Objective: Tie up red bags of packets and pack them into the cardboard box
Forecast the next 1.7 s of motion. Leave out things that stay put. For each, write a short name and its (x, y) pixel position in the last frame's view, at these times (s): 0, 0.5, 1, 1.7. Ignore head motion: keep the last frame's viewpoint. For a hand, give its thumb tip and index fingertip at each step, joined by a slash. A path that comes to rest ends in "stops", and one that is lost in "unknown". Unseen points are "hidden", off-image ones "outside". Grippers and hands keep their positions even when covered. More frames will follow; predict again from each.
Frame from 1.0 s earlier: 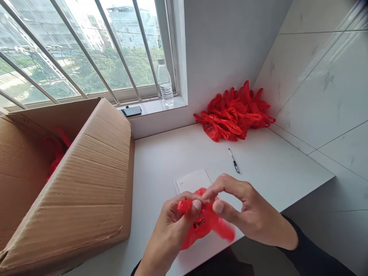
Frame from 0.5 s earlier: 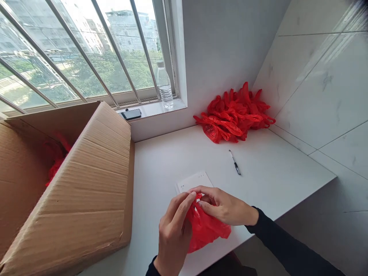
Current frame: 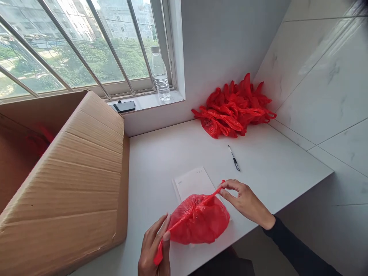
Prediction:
left hand: (168, 235)/(171, 216) (194, 225)/(195, 204) (196, 224)/(195, 203) (154, 214)/(170, 208)
right hand: (218, 188)/(217, 193) (210, 215)/(201, 196) (212, 215)/(200, 197) (231, 197)/(223, 200)

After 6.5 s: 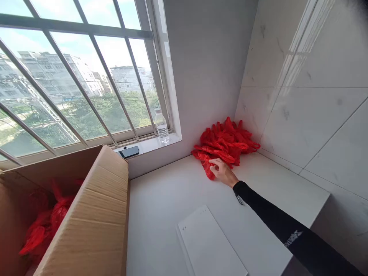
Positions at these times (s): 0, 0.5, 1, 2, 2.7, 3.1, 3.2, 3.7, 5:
red plastic bag of packets: (208, 166) outside (223, 269) (211, 268) (210, 273) (208, 273) (207, 271) (223, 249) (211, 255)
right hand: (209, 167)/(208, 162) (238, 251)/(225, 252) (242, 243)/(232, 245) (237, 248)/(235, 252) (238, 242)/(234, 238) (234, 241)/(234, 246) (240, 242)/(243, 247) (256, 253)/(262, 238) (216, 267)/(215, 275)

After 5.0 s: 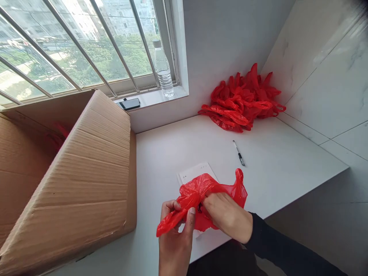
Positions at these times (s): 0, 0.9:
red plastic bag of packets: (201, 198) (198, 206)
left hand: (194, 206)/(182, 213) (188, 203)/(183, 201)

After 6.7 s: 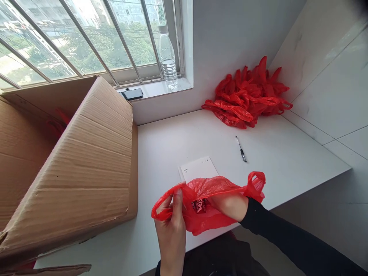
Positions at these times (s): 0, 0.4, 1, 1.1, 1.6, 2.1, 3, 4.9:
red plastic bag of packets: (206, 204) (206, 203) (207, 201) (207, 203) (211, 200) (211, 200) (192, 191) (210, 196)
left hand: (184, 189)/(182, 182) (183, 187)/(186, 181) (184, 188)/(184, 180) (183, 191)/(184, 184) (183, 201)/(180, 194) (218, 199)/(211, 191) (185, 185)/(179, 187) (196, 185)/(199, 191)

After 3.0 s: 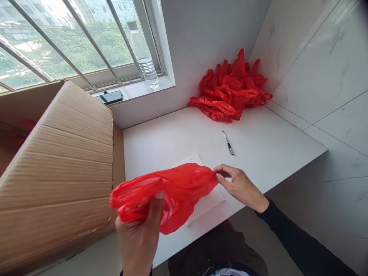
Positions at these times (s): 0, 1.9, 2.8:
red plastic bag of packets: (175, 193) (196, 195) (199, 193)
left hand: (163, 189)/(159, 191) (177, 187)/(182, 192) (187, 185)/(191, 187)
right hand: (217, 174)/(211, 174) (209, 198)/(205, 204) (205, 192)/(207, 200)

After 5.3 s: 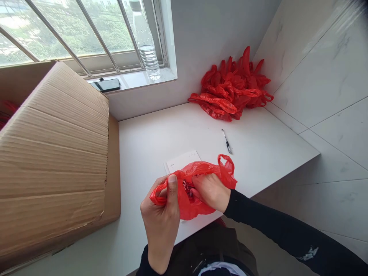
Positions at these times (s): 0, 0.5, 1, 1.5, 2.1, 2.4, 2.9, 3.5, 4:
red plastic bag of packets: (194, 189) (192, 190) (189, 191) (195, 189) (201, 189) (196, 189) (192, 206) (189, 234) (191, 223)
left hand: (177, 177)/(182, 181) (175, 178)/(179, 181) (169, 179)/(168, 186) (175, 177)/(176, 177) (173, 200)/(172, 193) (162, 193)/(168, 191) (166, 178)/(178, 197) (204, 232)/(204, 187) (186, 188)/(186, 205)

